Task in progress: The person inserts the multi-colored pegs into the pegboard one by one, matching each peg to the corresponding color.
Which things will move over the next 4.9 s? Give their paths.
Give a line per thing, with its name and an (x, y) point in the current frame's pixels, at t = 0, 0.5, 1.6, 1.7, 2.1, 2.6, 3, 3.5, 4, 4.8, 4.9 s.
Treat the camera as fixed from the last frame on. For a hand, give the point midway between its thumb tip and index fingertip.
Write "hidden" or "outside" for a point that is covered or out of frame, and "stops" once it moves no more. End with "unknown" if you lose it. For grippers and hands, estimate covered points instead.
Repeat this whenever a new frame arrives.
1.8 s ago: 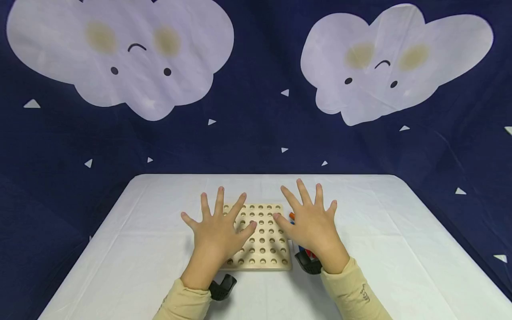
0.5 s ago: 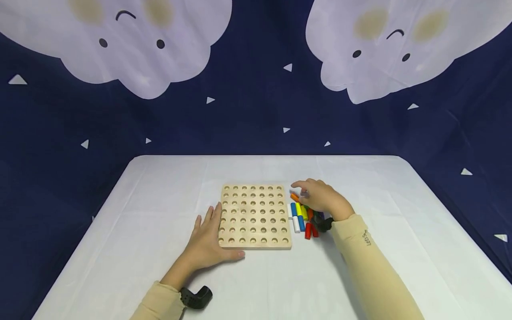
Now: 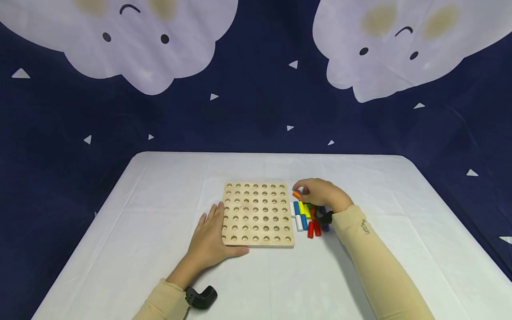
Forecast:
orange peg: (297, 195) (297, 191) (297, 181) (295, 179) (283, 178) (276, 179) (275, 180) stops
right hand: (298, 195) (296, 195) (296, 186) (293, 185) (280, 183) (273, 184) (273, 185) (272, 188) (283, 181) (316, 203) (317, 205)

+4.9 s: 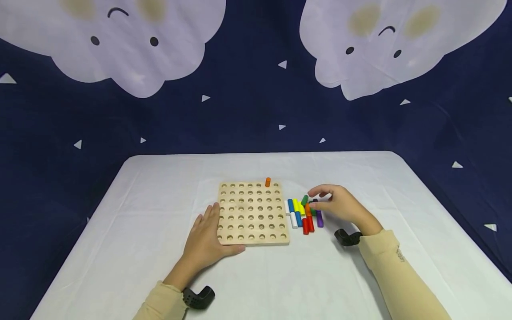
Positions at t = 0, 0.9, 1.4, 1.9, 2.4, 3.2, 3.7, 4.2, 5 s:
orange peg: (308, 211) (307, 207) (308, 206) (308, 203) (304, 192) (287, 176) (279, 176) (277, 181) (277, 182)
right hand: (309, 201) (306, 209) (306, 210) (307, 206) (302, 195) (286, 178) (277, 179) (275, 183) (303, 190)

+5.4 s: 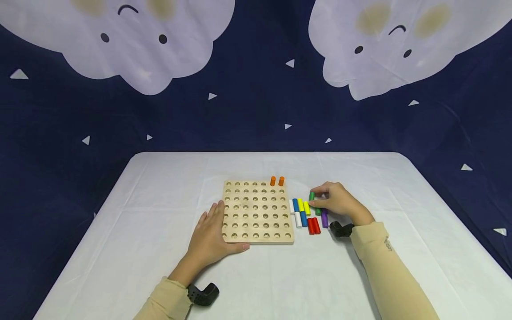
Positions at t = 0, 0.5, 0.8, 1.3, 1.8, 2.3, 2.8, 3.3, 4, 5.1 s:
green peg: (311, 196) (311, 196) (312, 192) (306, 183) (291, 180) (276, 181) (273, 186) stops
right hand: (310, 198) (309, 198) (309, 194) (305, 185) (289, 183) (273, 185) (272, 191) (278, 186) (314, 200) (312, 206)

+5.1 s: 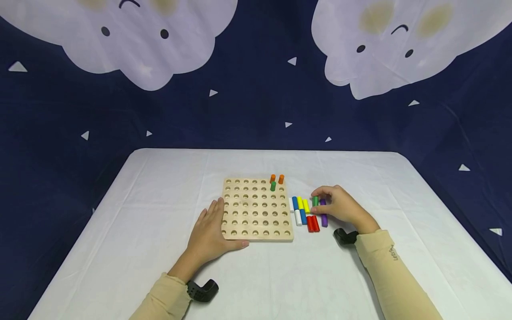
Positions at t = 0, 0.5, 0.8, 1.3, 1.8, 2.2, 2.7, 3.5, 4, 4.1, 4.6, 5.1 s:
green peg: (315, 202) (318, 199) (315, 193) (296, 184) (283, 182) (283, 184) stops
right hand: (311, 204) (313, 204) (310, 198) (292, 187) (279, 185) (279, 189) (281, 187) (322, 201) (322, 206) (322, 206) (321, 205) (317, 200)

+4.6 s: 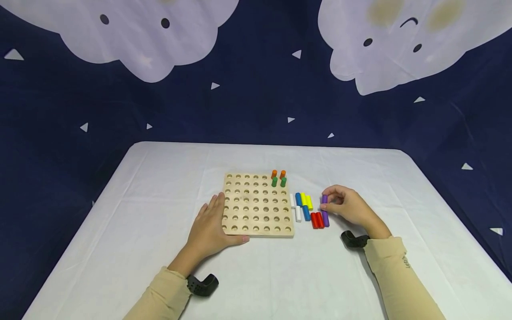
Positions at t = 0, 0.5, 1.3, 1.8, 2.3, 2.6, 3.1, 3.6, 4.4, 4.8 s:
purple peg: (325, 199) (321, 194) (291, 181) (279, 186) (277, 185) stops
purple peg: (326, 220) (326, 220) (326, 220) (326, 220) (326, 220) (326, 220) (326, 220) (326, 220) (326, 216) (328, 208)
right hand: (323, 202) (319, 197) (288, 185) (276, 189) (274, 188) (273, 189) (277, 189) (308, 193) (325, 218) (326, 210)

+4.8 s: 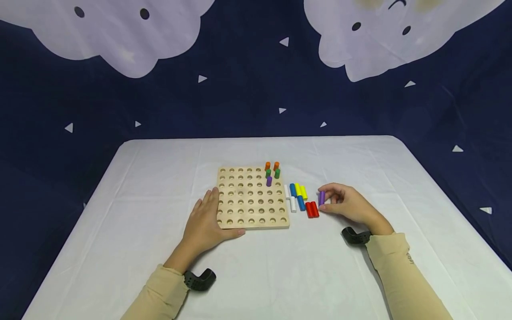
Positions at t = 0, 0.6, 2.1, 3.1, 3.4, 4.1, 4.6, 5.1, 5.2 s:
purple peg: (322, 198) (319, 190) (279, 178) stops
yellow peg: (304, 192) (304, 192) (304, 192) (304, 192) (302, 189) (304, 187) (302, 184) (292, 180) (288, 181)
right hand: (319, 200) (317, 192) (277, 181) (301, 186) (303, 191) (303, 191) (302, 186) (291, 183) (287, 184)

